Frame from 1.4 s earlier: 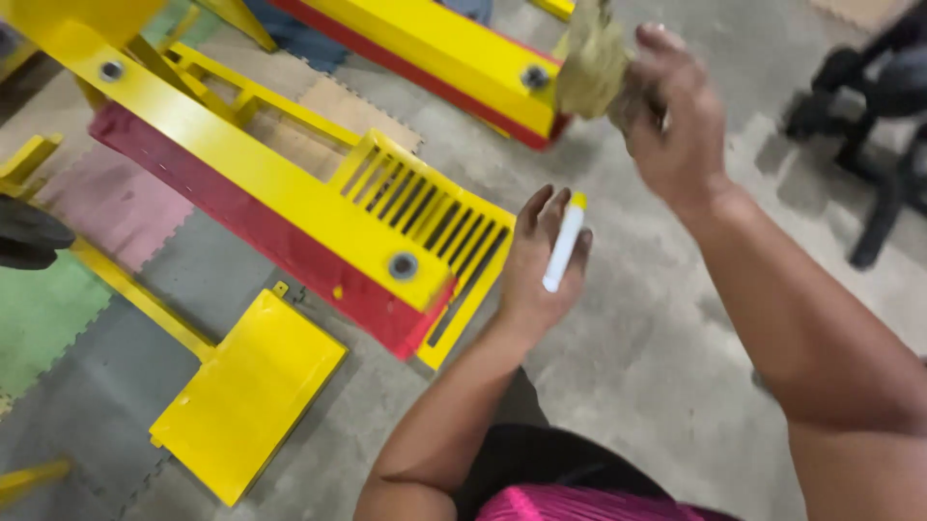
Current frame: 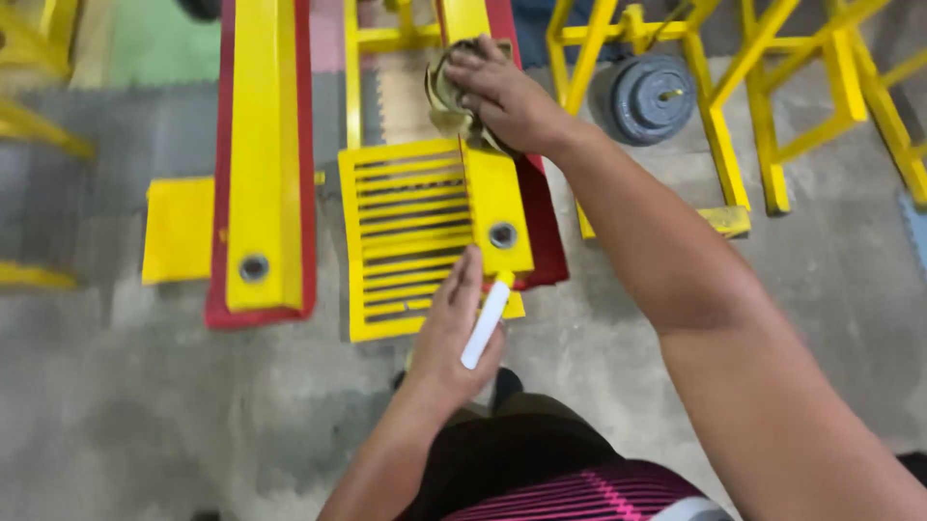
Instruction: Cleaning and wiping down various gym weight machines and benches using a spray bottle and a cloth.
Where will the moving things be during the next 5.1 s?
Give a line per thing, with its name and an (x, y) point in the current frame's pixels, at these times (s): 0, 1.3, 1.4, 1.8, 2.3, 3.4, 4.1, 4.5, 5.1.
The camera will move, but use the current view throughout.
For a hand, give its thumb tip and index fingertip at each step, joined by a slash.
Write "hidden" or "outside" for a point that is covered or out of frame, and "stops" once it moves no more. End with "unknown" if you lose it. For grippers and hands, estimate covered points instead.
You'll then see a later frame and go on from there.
green spray bottle with white trigger head: (485, 327) (527, 414) (553, 391) (619, 311) (642, 295) (663, 269) (604, 199) (645, 228) (663, 252)
olive cleaning cloth: (461, 90) (468, 152) (451, 111) (474, 141) (459, 15) (527, 151) outside (523, 170) outside
left hand: (495, 323)/(472, 248) (541, 396)/(515, 339) (571, 378)/(549, 319) (620, 276)/(592, 239) (631, 261)/(606, 242) (648, 244)/(625, 223) (591, 179)/(564, 176) (622, 214)/(589, 203) (647, 239)/(612, 220)
right hand: (470, 106)/(451, 76) (474, 140)/(460, 136) (459, 100)/(457, 96) (486, 168)/(468, 135) (450, 39)/(446, 15) (538, 189)/(526, 162) outside (556, 217)/(534, 193) (505, 38)/(493, 4)

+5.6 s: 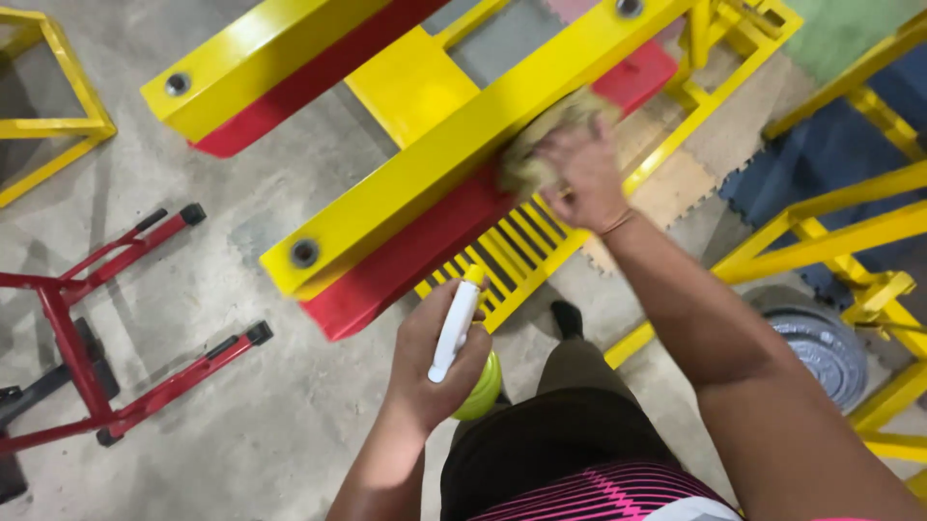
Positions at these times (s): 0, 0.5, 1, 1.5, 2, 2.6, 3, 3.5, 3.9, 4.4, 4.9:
green spray bottle with white trigger head: (466, 350) (627, 182) (643, 134) (575, 158) (555, 175) (553, 171) (554, 172) (556, 173) (560, 179) (569, 173) (670, 88)
olive cleaning cloth: (553, 139) (743, 48) outside outside (619, 5) outside (573, 48) (550, 59) (560, 60) (661, 61) outside
left hand: (474, 324)/(477, 283) (641, 156)/(646, 118) (642, 50)/(645, 59) (583, 132)/(573, 106) (559, 141)/(539, 108) (558, 143)/(541, 104) (557, 143)/(542, 109) (563, 145)/(543, 115) (565, 148)/(545, 131) (583, 146)/(566, 122) (680, 85)/(658, 60)
right hand: (545, 187)/(538, 156) (765, 40)/(757, 27) outside outside (629, 38)/(623, 17) (609, 34)/outside (587, 83)/(586, 63) (567, 95)/(565, 79) (574, 99)/(570, 56) (678, 69)/(689, 41) outside

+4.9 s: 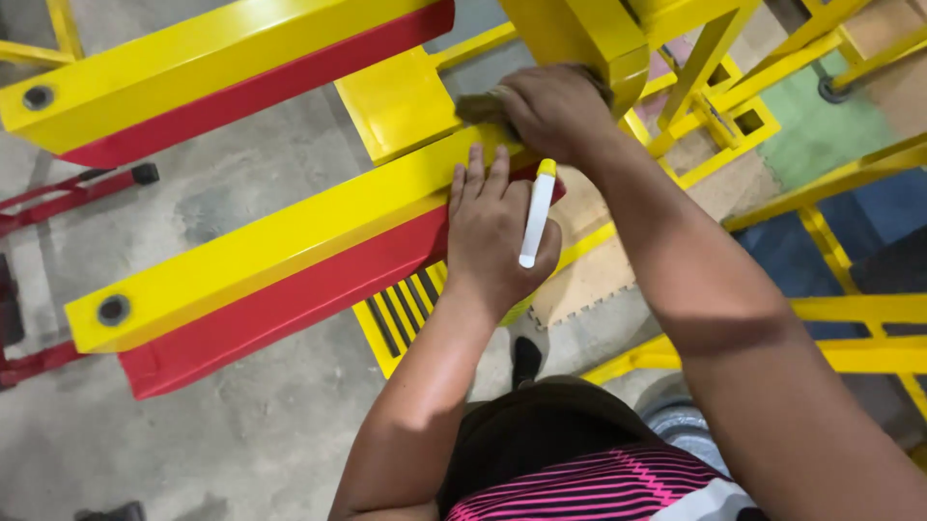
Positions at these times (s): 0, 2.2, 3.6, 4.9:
green spray bottle with white trigger head: (536, 220) (478, 49) (466, 35) (600, 121)
olive cleaning cloth: (507, 101) outside outside (656, 157)
left hand: (543, 220)/(530, 190) (478, 41)/outside (476, 37)/(463, 2) (623, 102)/(635, 53)
right hand: (506, 98)/(508, 91) outside (516, 69)/(515, 63) (661, 173)/(667, 132)

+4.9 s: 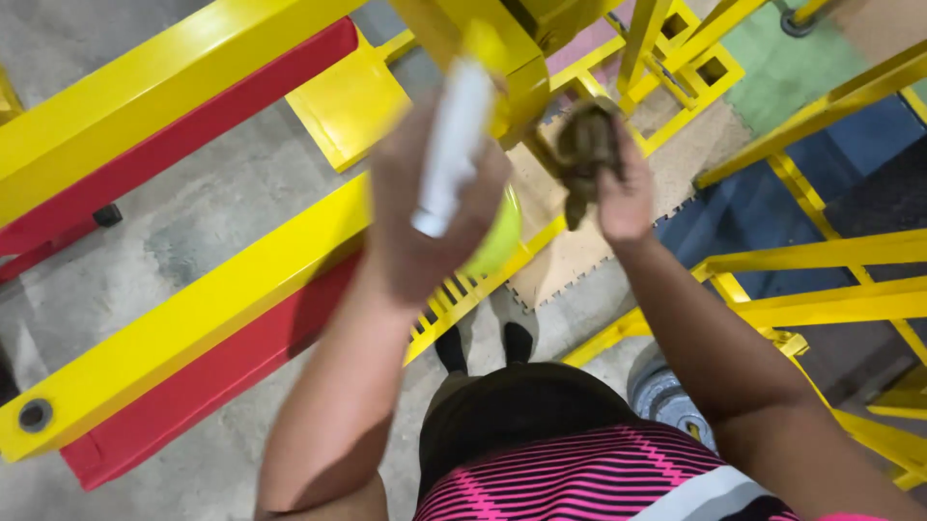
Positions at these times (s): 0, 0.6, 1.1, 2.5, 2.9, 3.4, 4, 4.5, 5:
green spray bottle with white trigger head: (468, 174) (528, 206) (528, 206) (530, 209) (553, 183) (635, 159) (617, 108) (615, 143) (608, 148)
olive cleaning cloth: (585, 153) (544, 152) (570, 197) (522, 72) (577, 151) outside outside outside outside
left hand: (488, 151)/(488, 101) (538, 202)/(533, 158) (535, 196)/(532, 158) (545, 200)/(540, 157) (559, 169)/(554, 128) (635, 144)/(625, 103) (599, 55)/(582, 43) (602, 92)/(587, 83) (592, 92)/(576, 88)
right hand: (593, 169)/(592, 127) (524, 171)/(545, 134) (567, 195)/(574, 163) (520, 99)/(512, 91) (599, 163)/(584, 142) (568, 46)/(545, 7) outside outside (576, 35)/(534, 8)

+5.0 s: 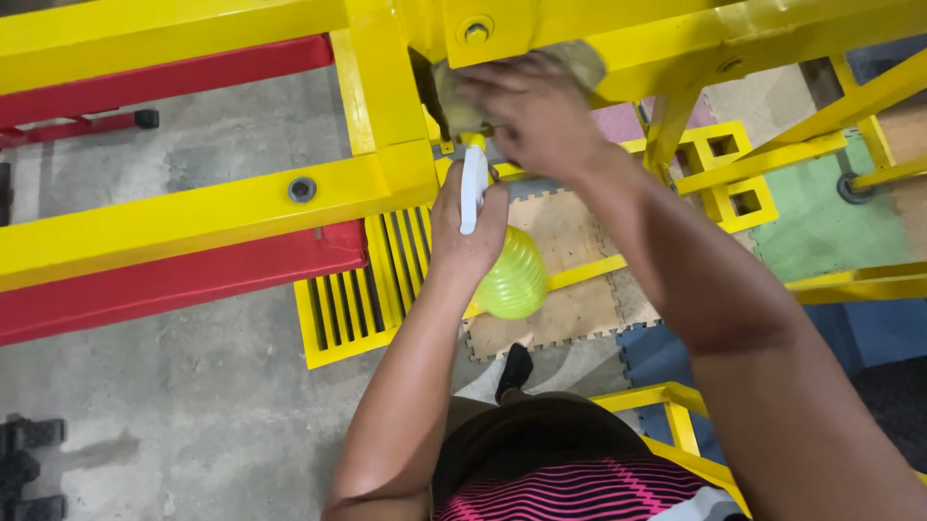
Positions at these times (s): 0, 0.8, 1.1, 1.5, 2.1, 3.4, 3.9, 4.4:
green spray bottle with white trigger head: (498, 243) (506, 225) (509, 228) (492, 240) (495, 248) (473, 205) (450, 165) (441, 168)
olive cleaning cloth: (514, 84) (539, 76) (627, 60) (552, 83) (520, 97) hidden outside outside
left hand: (495, 184)/(489, 175) (501, 174)/(495, 160) (508, 181)/(503, 163) (490, 200)/(487, 179) (492, 211)/(492, 189) (473, 160)/(474, 122) (456, 114)/(459, 76) (457, 125)/(467, 79)
right hand: (510, 125)/(468, 87) (532, 121)/(495, 77) (603, 93)/(575, 49) (537, 122)/(510, 79) (506, 156)/(511, 108) unknown

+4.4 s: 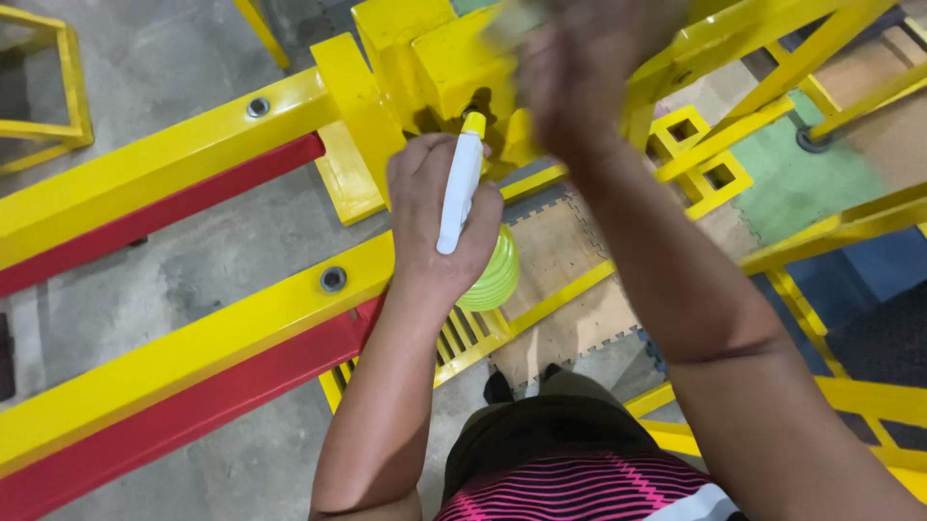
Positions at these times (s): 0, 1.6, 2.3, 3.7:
green spray bottle with white trigger head: (475, 229) (549, 141) (528, 164) (678, 51)
olive cleaning cloth: (558, 29) hidden (555, 35) outside
left hand: (481, 188)/(482, 147) (552, 106)/(548, 63) (521, 123)/(523, 74) (685, 48)/outside

